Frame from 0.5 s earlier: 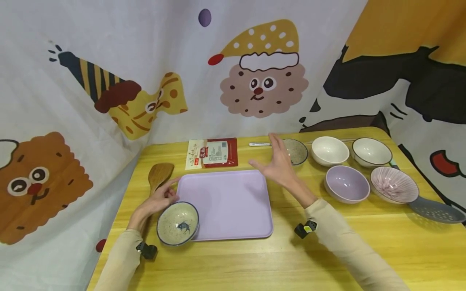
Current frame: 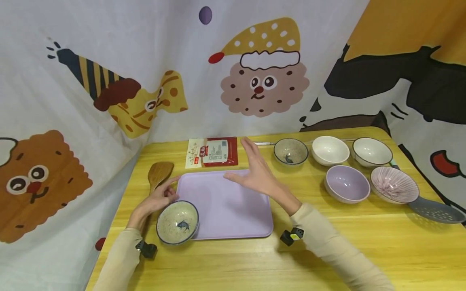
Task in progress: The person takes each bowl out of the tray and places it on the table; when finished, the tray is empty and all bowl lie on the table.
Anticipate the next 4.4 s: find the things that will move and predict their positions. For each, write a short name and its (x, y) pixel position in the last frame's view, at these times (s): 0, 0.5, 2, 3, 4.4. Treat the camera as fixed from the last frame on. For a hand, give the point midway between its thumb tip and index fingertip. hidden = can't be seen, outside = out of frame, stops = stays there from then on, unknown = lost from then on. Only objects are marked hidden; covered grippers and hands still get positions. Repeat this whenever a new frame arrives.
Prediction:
beige bowl with blue fish pattern: (178, 222) (178, 222) (176, 223) (203, 203) (286, 188)
right hand: (234, 156) (207, 177) (179, 224) (206, 204) (290, 190)

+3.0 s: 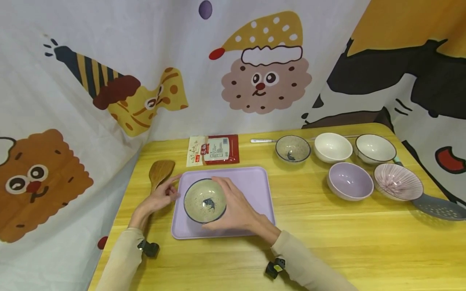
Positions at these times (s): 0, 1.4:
beige bowl with blue fish pattern: (205, 201) (289, 186)
right hand: (208, 203) (292, 188)

